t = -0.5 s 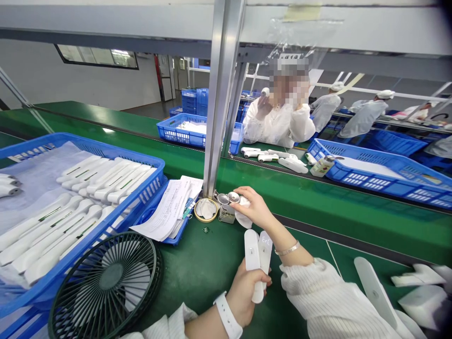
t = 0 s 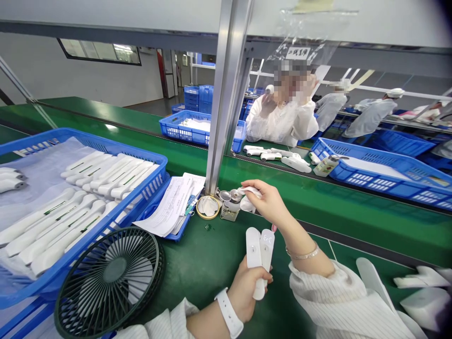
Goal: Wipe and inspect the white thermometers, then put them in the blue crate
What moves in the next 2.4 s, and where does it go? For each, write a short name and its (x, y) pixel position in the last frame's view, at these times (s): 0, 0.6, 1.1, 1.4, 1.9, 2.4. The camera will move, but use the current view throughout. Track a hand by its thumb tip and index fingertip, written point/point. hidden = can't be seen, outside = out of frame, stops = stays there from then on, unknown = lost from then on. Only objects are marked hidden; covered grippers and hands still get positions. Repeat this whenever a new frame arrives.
white wiping cloth: (248, 201) (245, 208) (244, 211) (232, 221) (216, 236) (215, 236)
left hand: (269, 279)/(261, 252) (269, 279)/(263, 254) (269, 278)/(263, 252) (269, 279)/(267, 257) (265, 271)/(259, 244) (263, 270)/(256, 245)
right hand: (249, 192)/(241, 187) (242, 195)/(237, 192) (240, 194)/(236, 198) (225, 212)/(221, 213) (209, 229)/(211, 228) (208, 229)/(210, 228)

